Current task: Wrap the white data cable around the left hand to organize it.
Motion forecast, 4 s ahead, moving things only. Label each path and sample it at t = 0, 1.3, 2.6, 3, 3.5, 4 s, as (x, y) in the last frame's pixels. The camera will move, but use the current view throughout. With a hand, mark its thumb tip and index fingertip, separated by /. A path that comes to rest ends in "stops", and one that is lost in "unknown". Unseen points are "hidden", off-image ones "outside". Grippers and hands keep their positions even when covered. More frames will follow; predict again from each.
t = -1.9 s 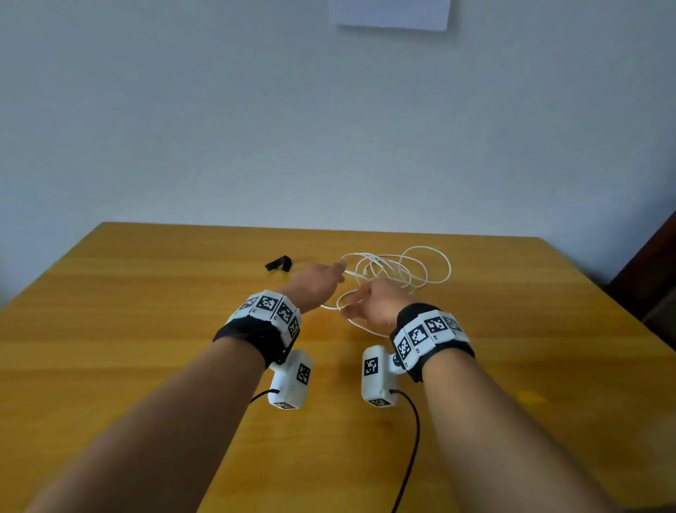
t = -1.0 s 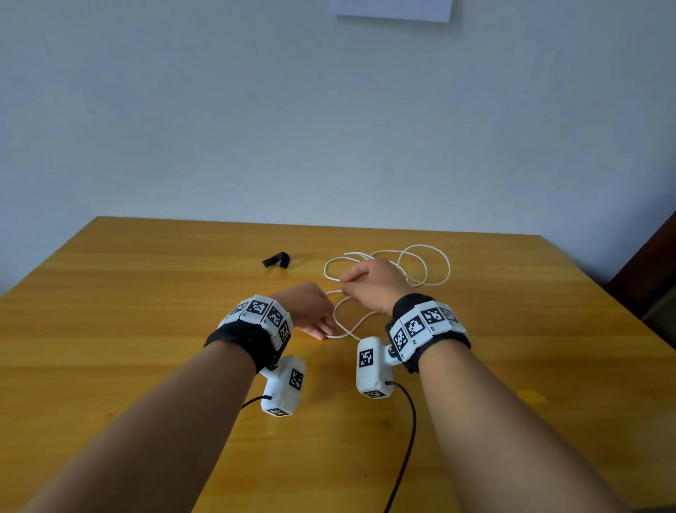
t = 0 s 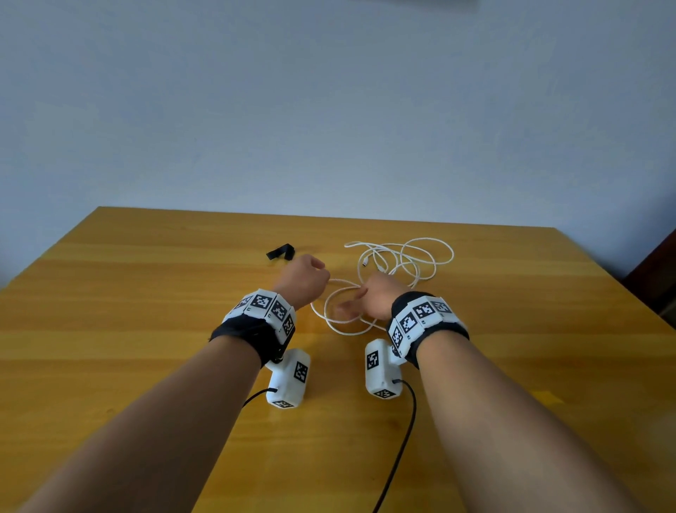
white data cable: (384, 271) (389, 279) (370, 266) (368, 268) (360, 265) (346, 266)
left hand: (323, 272)/(324, 266) (349, 303)/(359, 308) (334, 290)/(354, 281) (346, 295)/(348, 292) (310, 253)/(318, 258) (304, 228)/(319, 223)
right hand: (333, 310)/(356, 315) (375, 245)/(388, 279) (378, 280)/(366, 282) (355, 273)/(354, 280) (363, 251)/(368, 243) (329, 271)/(329, 257)

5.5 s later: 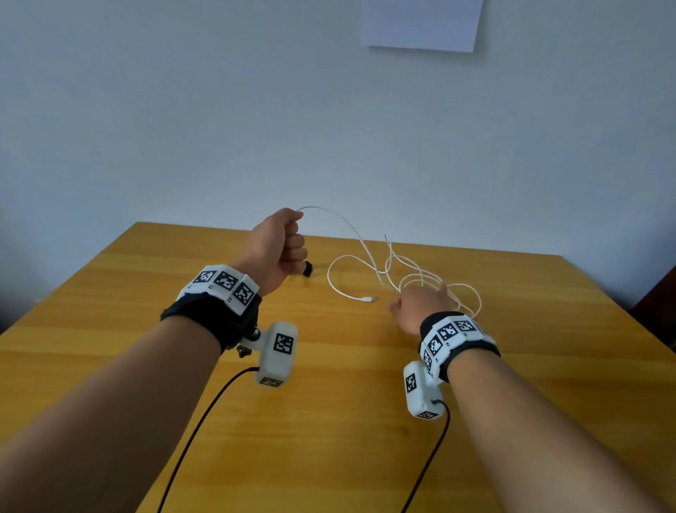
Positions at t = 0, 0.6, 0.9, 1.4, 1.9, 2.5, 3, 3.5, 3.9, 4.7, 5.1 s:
white data cable: (391, 271) (401, 277) (407, 279) (406, 279) (397, 273) (412, 277) (406, 276) (397, 270) (378, 269) (390, 271) (375, 274)
left hand: (302, 221)/(277, 232) (305, 244)/(284, 254) (332, 243)/(349, 241) (322, 248)/(314, 212) (321, 280)/(327, 291) (340, 265)/(326, 279) (329, 237)/(328, 238) (333, 228)/(341, 249) (332, 278)/(338, 289) (354, 249)/(332, 270) (312, 199)/(326, 226)
right hand: (393, 295)/(404, 310) (365, 262)/(357, 272) (332, 280)/(330, 290) (330, 297)/(327, 305) (338, 281)/(339, 296) (349, 261)/(341, 268) (363, 272)/(353, 286) (328, 288)/(317, 291) (335, 295)/(339, 305) (357, 262)/(352, 282) (330, 298)/(334, 312)

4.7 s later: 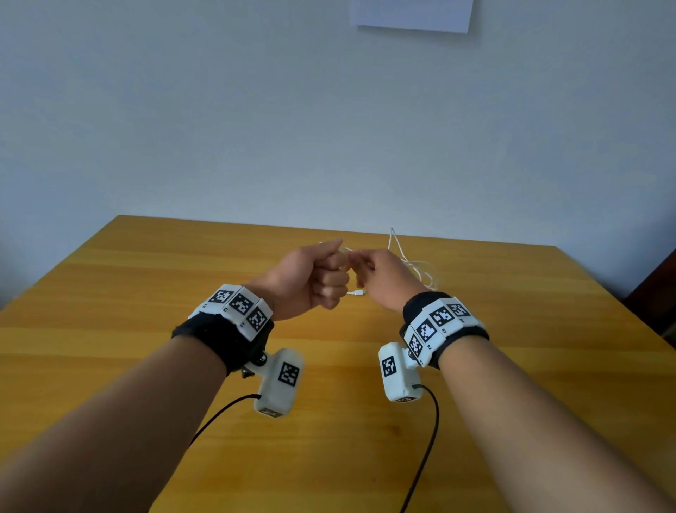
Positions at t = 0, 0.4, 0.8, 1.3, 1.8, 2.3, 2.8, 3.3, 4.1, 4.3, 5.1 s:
white data cable: (380, 264) (365, 268) (350, 260) (352, 270) (364, 269) (343, 248) (325, 254) (364, 294) (342, 275) (342, 270) (347, 269)
left hand: (343, 242)/(319, 264) (297, 188)/(312, 218) (326, 225)/(336, 259) (333, 260)/(308, 303) (341, 225)/(313, 249) (309, 189)/(326, 217) (339, 257)/(331, 291) (350, 262)/(310, 272) (337, 203)/(354, 227) (357, 243)/(353, 265) (320, 231)/(292, 250)
right hand: (346, 255)/(342, 276) (319, 293)/(322, 308) (316, 300)/(317, 308) (337, 270)/(350, 283) (351, 233)/(357, 266) (322, 294)/(328, 301) (330, 285)/(337, 298) (345, 258)/(347, 275) (330, 294)/(321, 294) (335, 288)/(328, 285) (394, 294)/(388, 284)

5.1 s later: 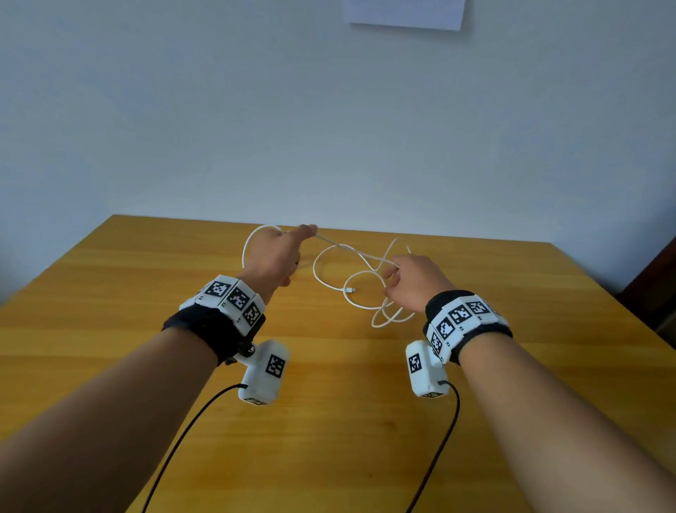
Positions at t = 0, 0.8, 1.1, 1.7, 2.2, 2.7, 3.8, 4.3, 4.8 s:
white data cable: (342, 267) (360, 281) (371, 279) (331, 249) (332, 255) (329, 257) (328, 254) (329, 260) (337, 258)
left hand: (315, 229)/(287, 248) (353, 236)/(317, 263) (369, 229)/(340, 259) (320, 203)/(349, 215) (341, 257)/(325, 282) (335, 245)/(300, 258) (251, 211)/(246, 234) (286, 219)/(274, 242) (333, 224)/(310, 248)
right hand: (389, 291)/(383, 281) (367, 240)/(360, 256) (354, 267)/(358, 280) (328, 304)/(328, 296) (351, 287)/(348, 289) (372, 289)/(384, 286) (462, 289)/(460, 301) (442, 279)/(447, 296) (352, 254)/(355, 248)

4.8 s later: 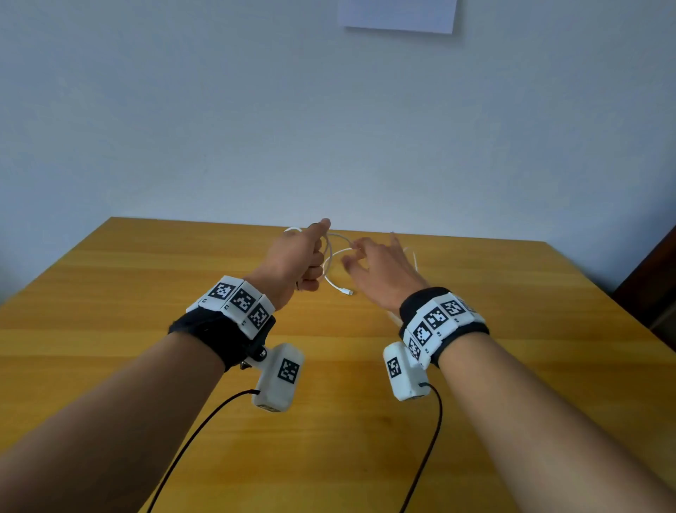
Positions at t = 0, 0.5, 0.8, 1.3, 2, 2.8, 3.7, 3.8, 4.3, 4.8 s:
white data cable: (333, 256) (328, 254) (330, 256) (305, 247) (338, 265) (300, 239) (328, 248) (329, 249) (316, 249) (305, 275)
left hand: (328, 223)/(305, 246) (311, 213)/(283, 238) (328, 211)/(328, 234) (332, 243)/(314, 280) (339, 220)/(311, 248) (270, 180)/(277, 207) (309, 187)/(315, 213) (310, 186)/(318, 212) (338, 244)/(329, 268) (317, 273)/(289, 304)
right hand: (347, 252)/(351, 247) (351, 246)/(351, 274) (314, 281)/(313, 287) (319, 287)/(335, 297) (351, 225)/(356, 270) (383, 309)/(389, 335) (315, 285)/(321, 295) (315, 288)/(320, 298) (328, 294)/(312, 285) (366, 246)/(368, 273)

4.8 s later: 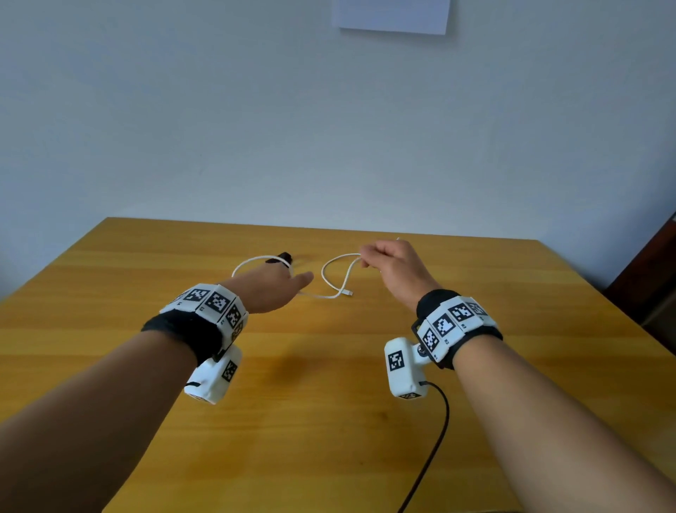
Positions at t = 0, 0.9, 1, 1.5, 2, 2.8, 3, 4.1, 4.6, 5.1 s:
white data cable: (301, 273) (301, 249) (297, 242) (296, 267) (333, 252) (303, 240) (296, 249) (329, 232) (303, 214) (292, 240)
left hand: (312, 271)/(285, 302) (302, 210)/(306, 231) (311, 220)/(319, 256) (332, 250)/(306, 295) (315, 203)/(298, 239) (343, 236)/(323, 281) (336, 249)/(321, 296) (300, 187)/(302, 226) (341, 204)/(334, 245) (341, 250)/(310, 279)
right hand: (361, 244)/(363, 271) (315, 275)/(320, 303) (316, 277)/(317, 300) (331, 272)/(341, 291) (340, 263)/(339, 286) (322, 290)/(311, 299) (324, 294)/(321, 310) (337, 253)/(346, 277) (321, 275)/(321, 293) (328, 282)/(338, 301)

